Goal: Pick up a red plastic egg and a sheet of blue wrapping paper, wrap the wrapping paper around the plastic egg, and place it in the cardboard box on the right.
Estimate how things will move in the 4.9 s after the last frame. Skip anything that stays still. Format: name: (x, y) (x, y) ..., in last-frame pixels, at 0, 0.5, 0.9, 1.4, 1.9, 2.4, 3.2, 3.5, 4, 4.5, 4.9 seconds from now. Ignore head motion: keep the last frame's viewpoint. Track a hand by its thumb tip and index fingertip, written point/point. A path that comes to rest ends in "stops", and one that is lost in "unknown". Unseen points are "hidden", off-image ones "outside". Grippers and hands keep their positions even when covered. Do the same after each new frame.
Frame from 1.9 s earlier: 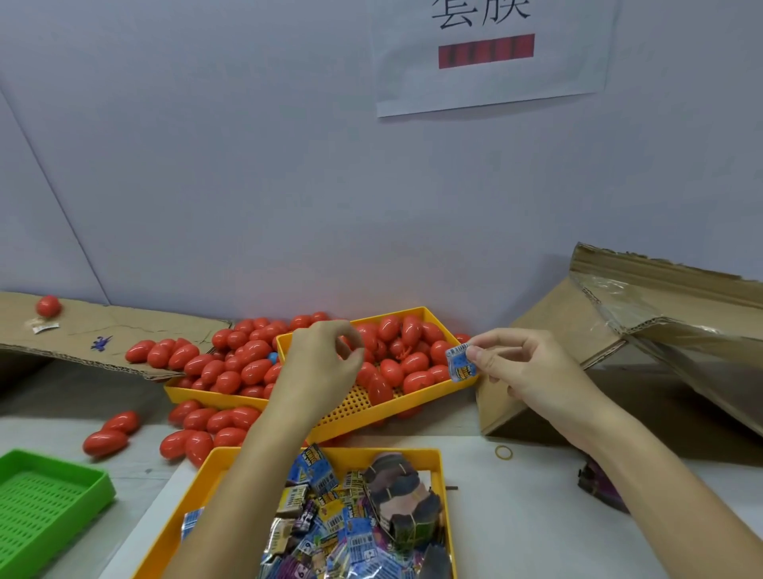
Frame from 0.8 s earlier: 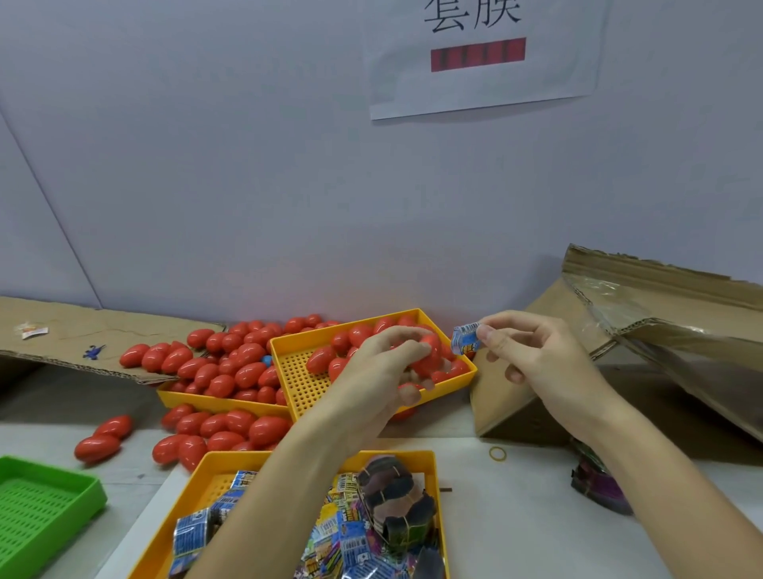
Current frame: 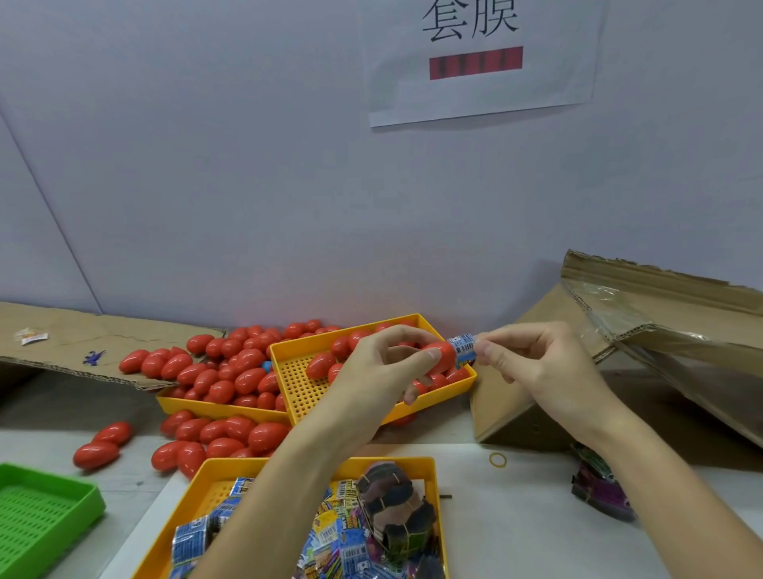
left hand: (438, 345)/(442, 340) (441, 346)/(441, 338) (452, 359)/(449, 342) (446, 357)/(444, 346) (448, 360)/(446, 346) (446, 359)/(451, 342) (452, 368)/(454, 345) (454, 370)/(452, 343) (454, 371)/(450, 344) (454, 370)/(449, 344) (450, 362)/(448, 342)
right hand: (482, 347)/(467, 343) (475, 350)/(465, 340) (479, 344)/(469, 335) (481, 345)/(472, 338) (480, 348)/(468, 341) (476, 354)/(465, 347) (465, 343)/(471, 333) (462, 341)/(470, 332) (462, 342)/(469, 336) (462, 345)/(466, 339) (450, 351)/(457, 339)

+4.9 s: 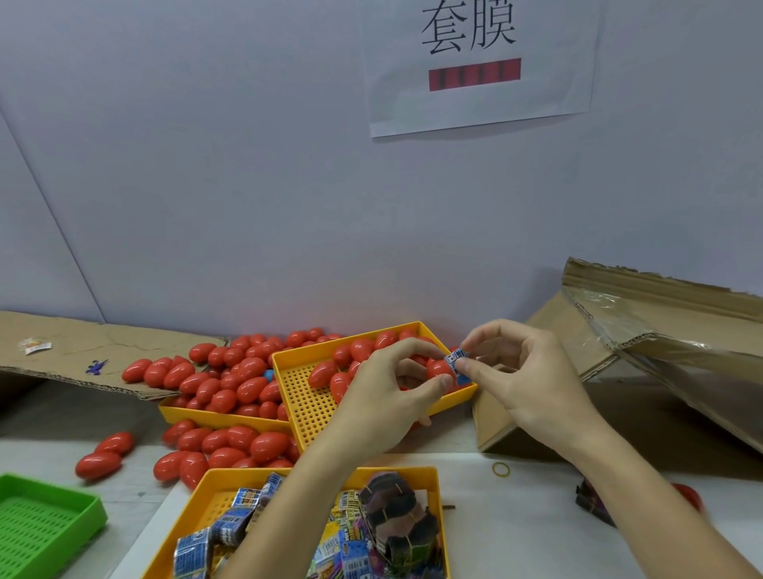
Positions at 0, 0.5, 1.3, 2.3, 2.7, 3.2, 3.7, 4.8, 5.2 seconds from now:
red plastic egg: (441, 372) (433, 359) (446, 362) (445, 361) (444, 359) (447, 362) (448, 352) (446, 356) (455, 360)
blue printed wrapper sleeve: (458, 364) (449, 347) (465, 356) (462, 351) (460, 350) (459, 350) (452, 340) (446, 345) (456, 350)
left hand: (452, 372)/(450, 351) (442, 353)/(441, 336) (455, 366)/(447, 343) (457, 365)/(450, 347) (457, 361)/(450, 345) (449, 356)/(450, 345) (436, 339)/(455, 342) (434, 330)/(481, 361) (458, 342)/(487, 365)
right hand: (452, 360)/(459, 348) (466, 350)/(470, 332) (459, 373)/(450, 334) (461, 370)/(456, 346) (464, 363)/(453, 341) (457, 364)/(441, 340) (437, 371)/(446, 322) (436, 380)/(436, 334) (444, 381)/(434, 336)

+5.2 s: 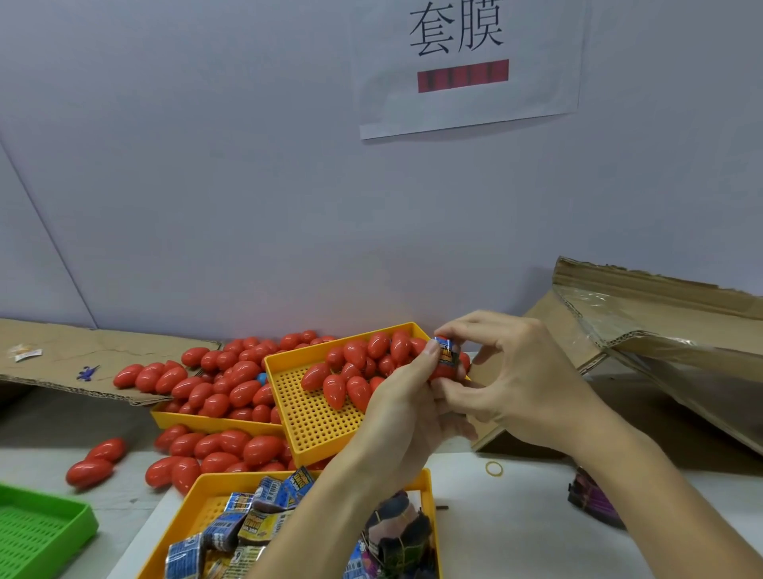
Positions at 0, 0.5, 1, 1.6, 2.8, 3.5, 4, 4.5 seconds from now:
red plastic egg: (445, 361) (432, 355) (437, 356) (432, 356) (436, 348) (437, 327) (442, 341) (452, 332)
blue printed wrapper sleeve: (446, 351) (433, 346) (438, 349) (432, 349) (436, 345) (437, 335) (439, 344) (452, 339)
left hand: (448, 342)/(477, 365) (417, 342)/(467, 356) (431, 336)/(475, 366) (419, 330)/(467, 350) (420, 341)/(453, 342) (439, 336)/(430, 328) (467, 354)/(431, 337) (438, 335)/(449, 335)
right hand: (434, 382)/(424, 337) (426, 377)/(420, 335) (425, 374)/(423, 338) (426, 375)/(422, 331) (427, 373)/(427, 323) (447, 357)/(439, 303) (448, 361)/(426, 319) (437, 354)/(437, 305)

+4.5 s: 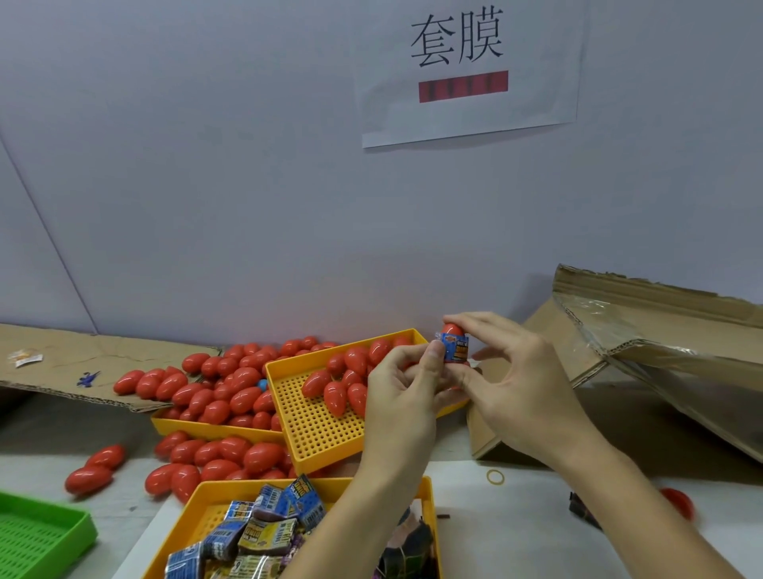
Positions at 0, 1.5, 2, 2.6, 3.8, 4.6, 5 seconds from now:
red plastic egg: (453, 340) (575, 295) hidden hidden hidden hidden hidden
blue printed wrapper sleeve: (453, 347) (579, 292) hidden hidden hidden hidden hidden
blue printed wrapper sleeve: hidden hidden hidden hidden hidden (427, 376) (426, 359)
left hand: (440, 343)/(450, 343) (612, 296)/(572, 295) (469, 316)/(474, 336) (342, 393)/(332, 363) (327, 327)/(339, 330) (416, 353)/(415, 375) (440, 365)/(433, 377)

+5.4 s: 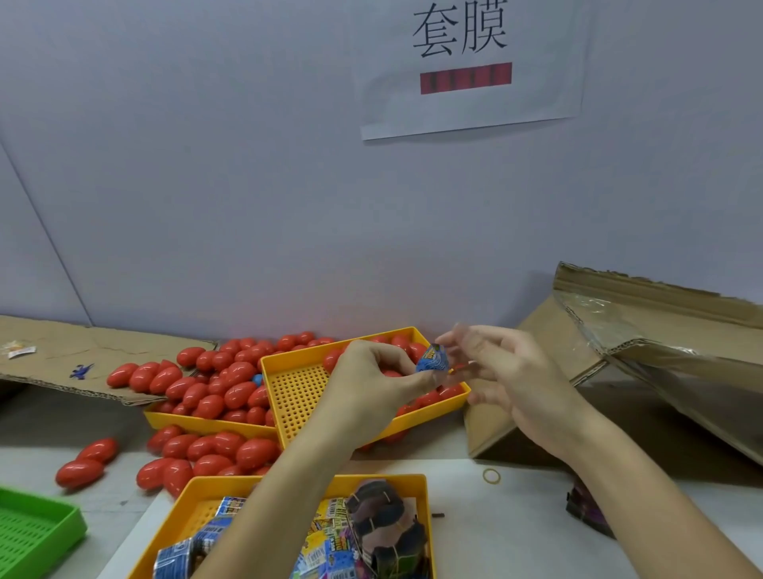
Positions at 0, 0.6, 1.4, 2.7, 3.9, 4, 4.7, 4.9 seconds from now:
red plastic egg: hidden hidden (408, 377) (406, 376) (407, 378) (410, 379) (412, 356) (413, 362)
blue printed wrapper sleeve: (433, 359) (449, 365) (451, 356) (437, 362) (452, 370) (456, 365) (473, 344) (470, 346)
left hand: (444, 368)/(428, 390) (460, 377)/(442, 368) (443, 370)/(440, 364) (436, 361)/(433, 356) (443, 363)/(446, 365) (448, 368)/(448, 362) (443, 353)/(439, 356) (442, 356)/(438, 364)
right hand: (458, 321)/(430, 345) (437, 363)/(437, 334) (435, 360)/(431, 328) (438, 358)/(438, 325) (450, 351)/(435, 361) (453, 347)/(446, 356) (481, 329)/(468, 328) (480, 330)/(468, 332)

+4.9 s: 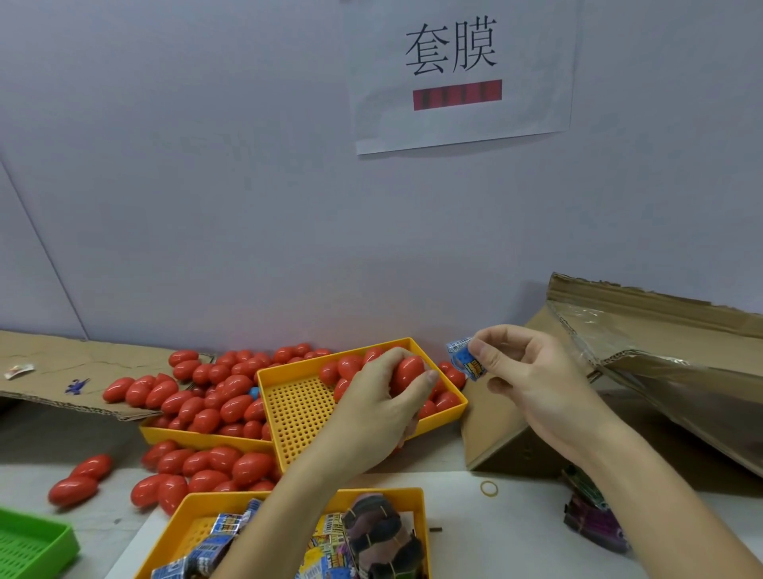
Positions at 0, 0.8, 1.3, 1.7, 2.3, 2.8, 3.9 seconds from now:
red plastic egg: (409, 375) (429, 369) (424, 365) (427, 368) (428, 373) (426, 370) (422, 362)
blue printed wrapper sleeve: (465, 358) (454, 354) (447, 352) (448, 352) (447, 362) (445, 364) (438, 357)
left hand: (437, 369)/(433, 376) (437, 363)/(444, 368) (447, 375)/(442, 354) (445, 377)/(432, 361) (449, 384)/(435, 366) (448, 368)/(449, 353) (439, 363)/(442, 352)
right hand: (474, 343)/(462, 345) (466, 349)/(459, 348) (460, 355)/(452, 349) (463, 353)/(454, 347) (462, 362)/(453, 357) (453, 364)/(449, 359) (434, 372)/(431, 332)

